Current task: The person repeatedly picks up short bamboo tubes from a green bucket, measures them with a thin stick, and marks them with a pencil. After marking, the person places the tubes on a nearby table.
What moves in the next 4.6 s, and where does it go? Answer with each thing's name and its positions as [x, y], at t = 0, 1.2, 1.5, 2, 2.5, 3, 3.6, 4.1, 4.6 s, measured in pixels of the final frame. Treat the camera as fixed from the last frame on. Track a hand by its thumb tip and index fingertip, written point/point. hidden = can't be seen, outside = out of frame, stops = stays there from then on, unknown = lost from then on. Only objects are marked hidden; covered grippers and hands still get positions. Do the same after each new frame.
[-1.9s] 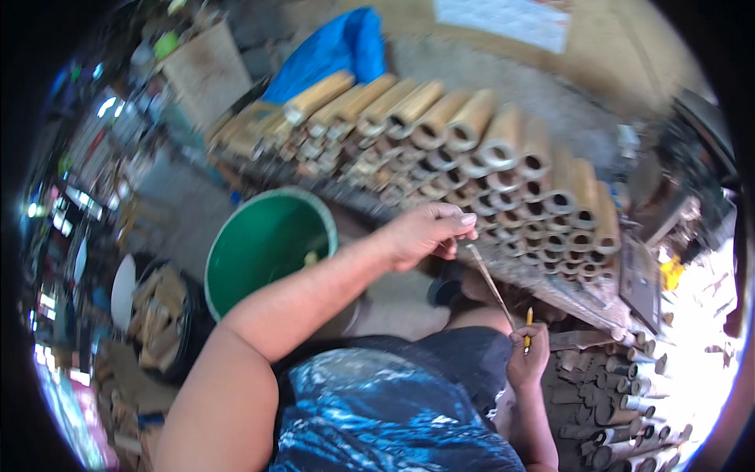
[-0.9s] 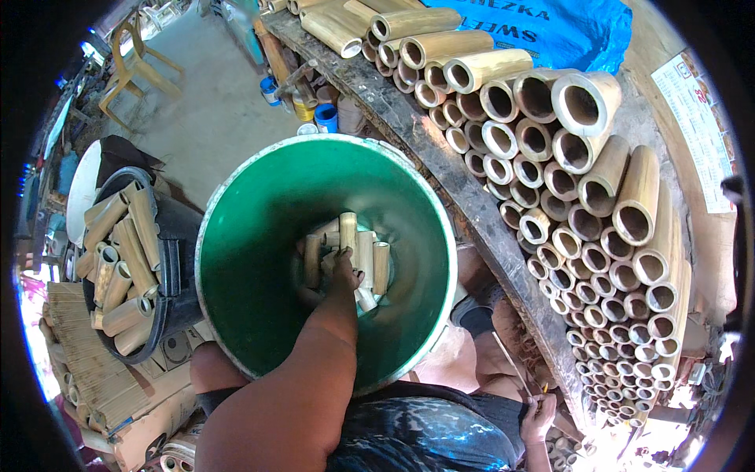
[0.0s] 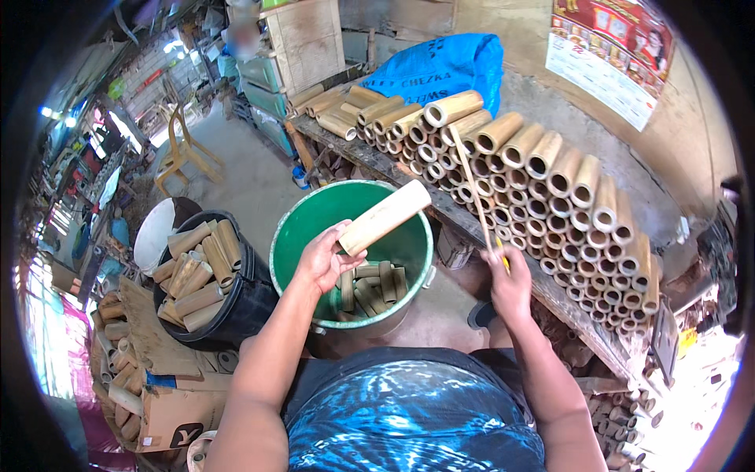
short bamboo tube: [385, 217] [392, 314] [413, 322] [425, 338] [404, 338] [411, 337] [403, 314] [401, 313] [408, 314]
thin measuring stick: [472, 191] [395, 201] [391, 241] [375, 333] [360, 359] [370, 329] [366, 317] [367, 322] [373, 324]
yellow pencil: [503, 255] [467, 267] [473, 282] [469, 309] [451, 313] [465, 322] [478, 307] [484, 311] [495, 312]
left hand: [339, 227]/[350, 225] [423, 251]/[425, 248] [440, 327]/[432, 276] [382, 336]/[376, 305] [400, 375]/[388, 321] [378, 332]/[383, 318] [361, 316]/[374, 313] [354, 319]/[370, 314] [361, 321]/[374, 311]
right hand: [495, 259]/[495, 264] [456, 278]/[457, 283] [461, 290]/[464, 292] [456, 328]/[461, 326] [437, 333]/[443, 331] [448, 339]/[452, 333] [465, 317]/[460, 315] [463, 322]/[462, 318] [466, 326]/[474, 317]

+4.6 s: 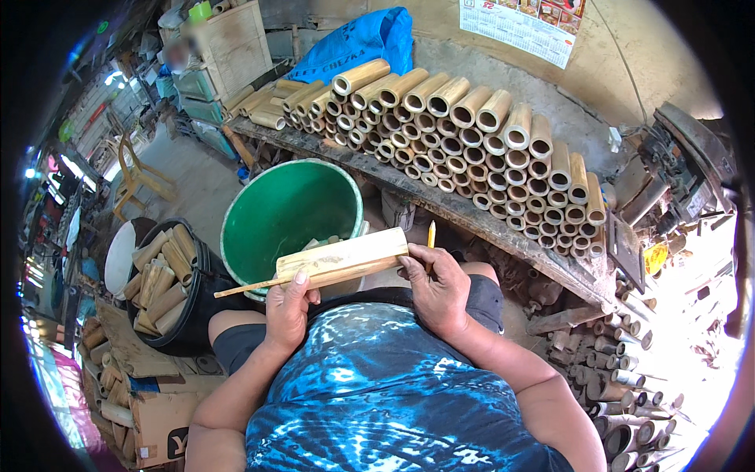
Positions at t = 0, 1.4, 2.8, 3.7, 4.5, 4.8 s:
short bamboo tube: [343, 258] [338, 264] [332, 308] [333, 303] [326, 300] [326, 297]
thin measuring stick: [311, 275] [306, 280] [298, 314] [295, 314] stops
yellow pencil: [431, 241] [425, 242] [398, 290] [401, 272] [408, 277] [403, 274]
left hand: [299, 274]/[312, 265] [290, 279]/[312, 272] [280, 311]/[305, 311] [286, 310]/[304, 309] [275, 311]/[291, 292] [278, 307]/[302, 305]
right hand: [404, 261]/[410, 249] [406, 261]/[406, 254] [391, 299]/[386, 292] [395, 301]/[394, 293] [397, 290]/[395, 282] [397, 291]/[392, 277]

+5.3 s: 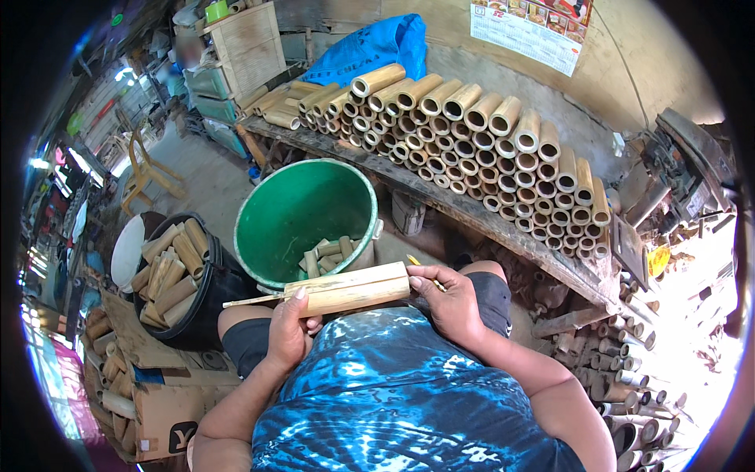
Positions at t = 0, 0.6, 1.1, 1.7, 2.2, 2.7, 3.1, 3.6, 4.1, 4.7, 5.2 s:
short bamboo tube: [348, 289] [346, 291] [344, 291] [345, 288] [345, 300] [344, 302] [343, 299] [343, 301] [343, 306] stops
thin measuring stick: [316, 291] [318, 295] [314, 297] [311, 297] [310, 308] [310, 310] [314, 302] [314, 304] [308, 314] stops
yellow pencil: [426, 271] [421, 275] [423, 277] [424, 274] [433, 277] [414, 285] [422, 258] [423, 261] [407, 290] [406, 294] [399, 293]
left hand: [298, 289]/[324, 295] [293, 292]/[319, 298] [295, 296]/[319, 299] [299, 296]/[320, 300] [294, 305]/[304, 287] [299, 307]/[307, 288] [293, 299]/[316, 302] [292, 301]/[315, 301] [298, 311]/[307, 294] [301, 311]/[309, 297] [304, 312]/[309, 297]
right hand: [414, 280]/[406, 269] [411, 287]/[407, 278] [409, 286]/[406, 278] [411, 286]/[410, 279] [421, 294]/[414, 276] [402, 292]/[398, 284] [413, 266]/[404, 255] [415, 266]/[405, 261] [398, 299]/[395, 292] [397, 300]/[396, 294] [392, 299]/[389, 291]

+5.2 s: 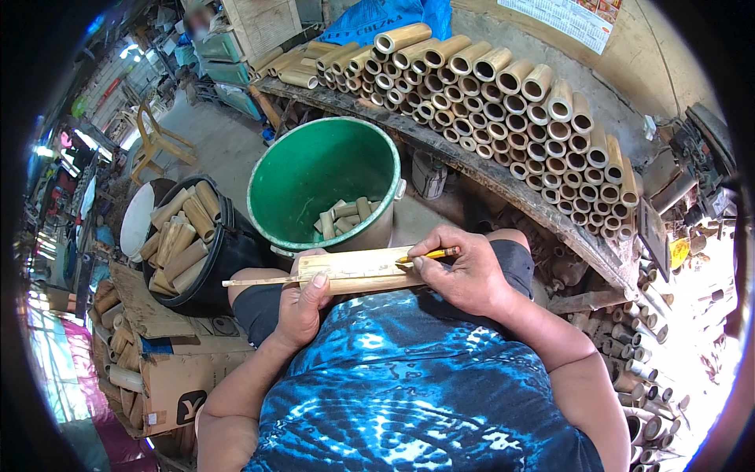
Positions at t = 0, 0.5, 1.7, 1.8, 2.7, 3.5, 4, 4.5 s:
short bamboo tube: [363, 270] [362, 271] [357, 273] [357, 273] [353, 273] [352, 271] [361, 243] [365, 229]
thin measuring stick: [324, 278] [322, 278] [313, 282] [313, 282] [309, 281] [307, 281] [323, 275] [330, 235]
yellow pencil: [427, 256] [424, 261] [395, 263] [395, 265] [382, 264] [380, 256] [454, 219] [450, 211]
left hand: [322, 275]/[327, 258] [323, 276]/[328, 258] [325, 278]/[330, 262] [325, 278]/[330, 262] [327, 278]/[328, 257] [326, 278]/[329, 262] [319, 275]/[311, 239] [304, 232]/[322, 226]
right hand: [420, 263]/[416, 254] [414, 268]/[413, 261] [385, 271]/[385, 262] [385, 273]/[385, 264] [373, 268]/[373, 263] [377, 257]/[371, 248] [429, 229]/[434, 213] [435, 207]/[433, 209]

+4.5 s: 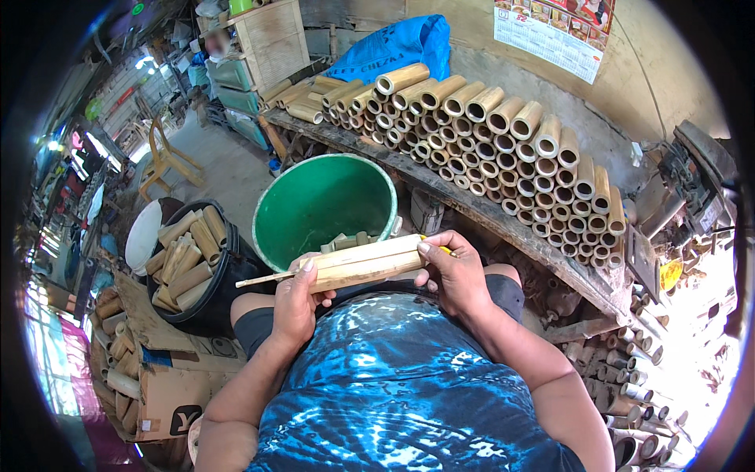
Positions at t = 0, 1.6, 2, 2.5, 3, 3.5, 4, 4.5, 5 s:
short bamboo tube: [361, 262] [362, 279] [358, 291] [359, 293] [351, 293] [350, 294] [357, 278] [358, 271] [365, 266]
thin measuring stick: [329, 267] [327, 282] [323, 295] [323, 296] [315, 297] [315, 299] [322, 291] [325, 290] [331, 280]
yellow pencil: [439, 247] [459, 254] [415, 284] [413, 283] [377, 284] [376, 288] [440, 257] [441, 252] [450, 250]
left hand: [306, 262]/[323, 258] [303, 277]/[326, 287] [309, 290]/[326, 277] [311, 292]/[327, 280] [312, 292]/[327, 279] [314, 295]/[331, 292] [301, 290]/[316, 273] [306, 289]/[308, 261] [306, 281]/[325, 263]
right hand: [425, 243]/[424, 245] [437, 264]/[432, 250] [407, 289]/[403, 282] [404, 288]/[401, 283] [370, 289]/[365, 283] [371, 288]/[367, 282] [420, 269]/[423, 254] [427, 253]/[428, 253] [434, 257]/[435, 251]

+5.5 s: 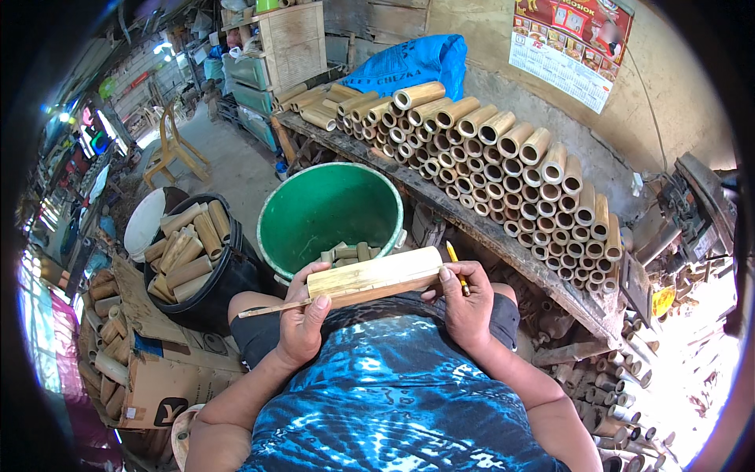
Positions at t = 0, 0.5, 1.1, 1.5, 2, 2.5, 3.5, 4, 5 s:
short bamboo tube: [375, 277] [372, 277] [372, 301] [370, 302] [371, 300] [354, 304] [436, 226] [601, 185] [597, 187]
thin measuring stick: [340, 296] [338, 291] [333, 306] [332, 308] [333, 306] [322, 310] [442, 219] [609, 132] [500, 174]
yellow pencil: [457, 265] [451, 267] [436, 288] [431, 289] [433, 284] [372, 291] [508, 213] [617, 199] [531, 240]
left hand: [322, 297]/[333, 281] [320, 290]/[329, 270] [321, 303]/[331, 287] [320, 305]/[331, 291] [325, 305]/[335, 293] [330, 308]/[340, 300] [380, 225]/[398, 228] [586, 194]/[589, 201] unknown
right hand: [443, 272]/[443, 268] [436, 274]/[432, 268] [427, 290]/[426, 287] [421, 295]/[421, 291] [417, 289]/[415, 283] [364, 298]/[362, 292] [490, 236]/[494, 226] [611, 185]/[611, 191] [522, 229]/[523, 232]

